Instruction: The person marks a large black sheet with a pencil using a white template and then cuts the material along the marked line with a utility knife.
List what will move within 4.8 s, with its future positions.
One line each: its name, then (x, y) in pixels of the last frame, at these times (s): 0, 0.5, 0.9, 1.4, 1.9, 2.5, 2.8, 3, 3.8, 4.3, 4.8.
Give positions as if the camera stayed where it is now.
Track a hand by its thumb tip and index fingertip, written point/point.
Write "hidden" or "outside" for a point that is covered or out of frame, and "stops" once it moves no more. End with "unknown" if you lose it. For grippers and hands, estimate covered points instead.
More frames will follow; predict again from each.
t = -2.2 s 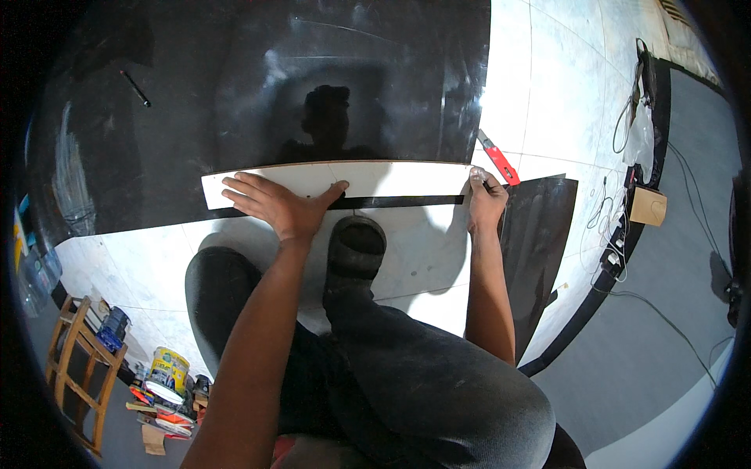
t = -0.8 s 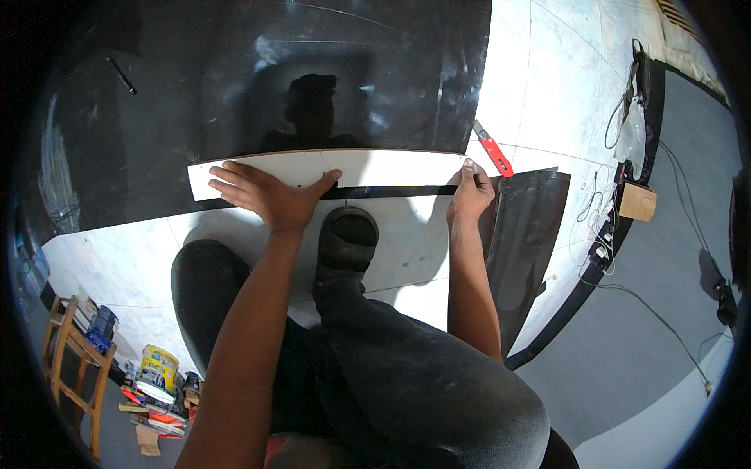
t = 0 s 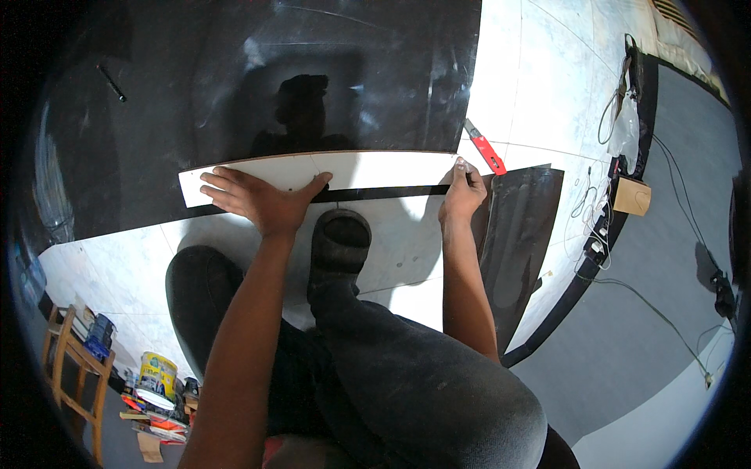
red utility knife: (486, 149) (486, 149) (486, 149) (486, 149) (486, 149) (486, 149) (486, 149) (486, 149) (479, 146) (508, 131) (438, 128)
left hand: (316, 177)/(218, 169) (316, 178)/(217, 171) (316, 177)/(219, 169) (317, 168)/(218, 164) (323, 168)/(222, 167) (318, 170)/(219, 173) (330, 164)/(233, 168) (331, 165)/(236, 172) (351, 163)/(246, 170) (352, 160)/(244, 170) (347, 158)/(239, 164)
right hand: (459, 161)/(457, 158) (461, 163)/(457, 159) (460, 163)/(463, 159) (430, 161)/(450, 156) (430, 162)/(449, 162) (425, 168)/(446, 166) (433, 165)/(454, 169) (429, 164)/(446, 164) (458, 147)/(479, 132) (498, 129)/(502, 123) (438, 112)/(437, 95)

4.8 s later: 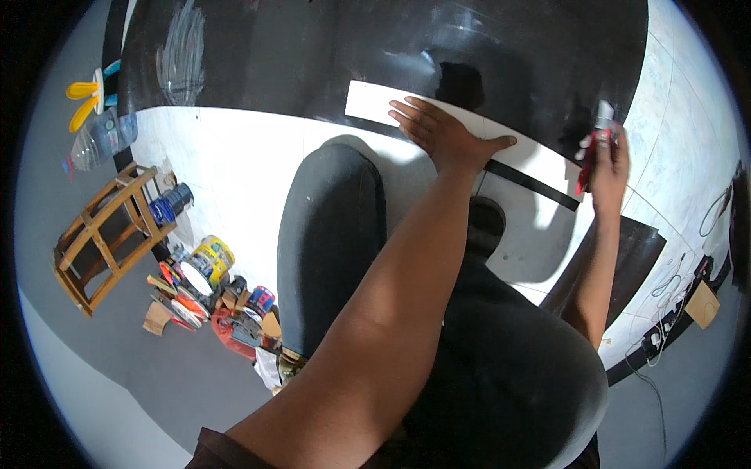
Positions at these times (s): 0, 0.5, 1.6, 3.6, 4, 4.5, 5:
red utility knife: (595, 147) (326, 99) hidden (517, 190) (503, 178) (507, 174) (432, 68)
left hand: (507, 139)/(411, 100) (506, 141)/(416, 109) (507, 141)/(408, 103) (501, 141)/(407, 101) (501, 138)/(405, 101) (501, 141)/(407, 103) (483, 128)/(414, 101)
right hand: (597, 134)/(600, 119) (345, 113)/(337, 95) (311, 126)/(301, 117) (523, 201)/(520, 182) (508, 199)/(503, 183) (516, 191)/(514, 179) (436, 93)/(440, 77)

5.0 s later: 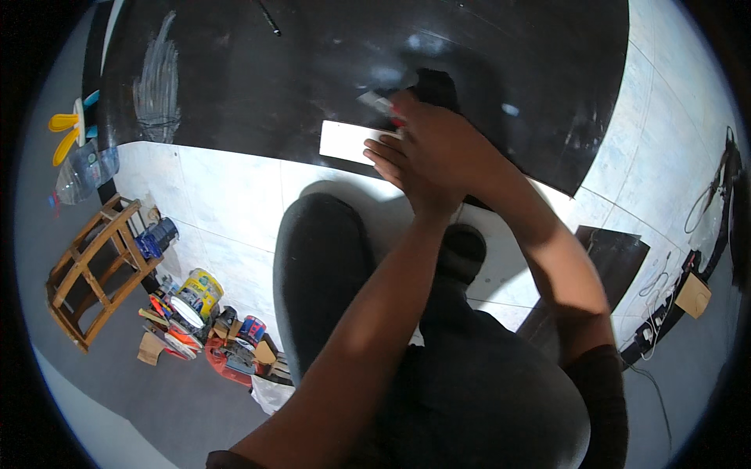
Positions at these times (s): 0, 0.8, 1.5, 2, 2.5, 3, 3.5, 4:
red utility knife: (394, 113) (338, 122) hidden hidden hidden hidden hidden (479, 157)
left hand: (453, 156)/(382, 137) (488, 192)/(443, 139) (489, 192)/(443, 145) (483, 184)/(433, 145) (472, 175)/(415, 142) (450, 155)/(377, 141) (450, 162)/(373, 143) (467, 171)/(373, 142)
right hand: (401, 135)/(405, 117) (354, 138)/(350, 116) (349, 138)/(350, 134) (367, 147)/(374, 138) (382, 156)/(398, 146) (433, 158)/(437, 153) (467, 166)/(467, 161) (496, 171)/(491, 166)

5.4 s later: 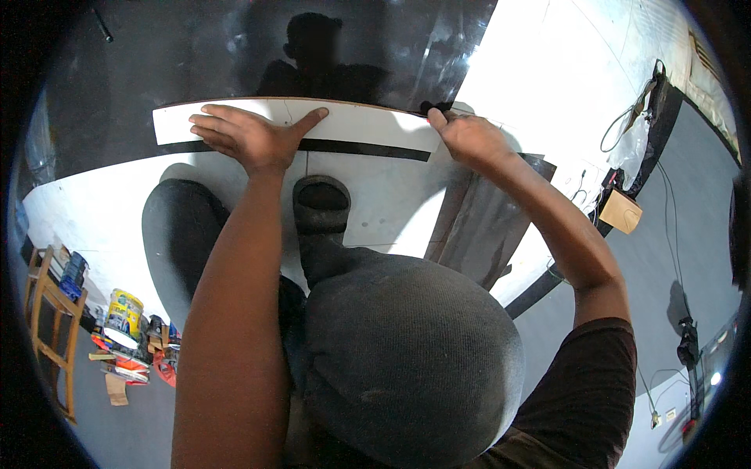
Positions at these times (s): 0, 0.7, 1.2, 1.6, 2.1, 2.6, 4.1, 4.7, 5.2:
long white template board: (293, 118) (293, 118) (293, 118) (302, 123) (349, 181) (339, 183) stops
red utility knife: hidden (460, 128) (544, 145) (497, 195) (452, 226) (464, 134) (484, 126) stops
large glossy black sheet: (229, 53) (229, 53) (229, 53) (229, 53) (229, 53) (214, 19) (189, 61) (178, 71) (178, 71)
left hand: (313, 115)/(210, 111) (312, 114)/(208, 110) (309, 112)/(208, 106) (318, 121)/(230, 92) (347, 204)/(304, 139) (155, 129)/(119, 100) (128, 143)/(140, 124) (102, 160)/(115, 133) (107, 149)/(118, 129)
right hand: (450, 129)/(441, 114) (475, 136)/(463, 117) (542, 157)/(546, 140) (492, 191)/(496, 185) (444, 220)/(452, 217) (445, 116)/(452, 118) (472, 116)/(475, 115) (482, 118)/(482, 116) (476, 115)/(476, 117)

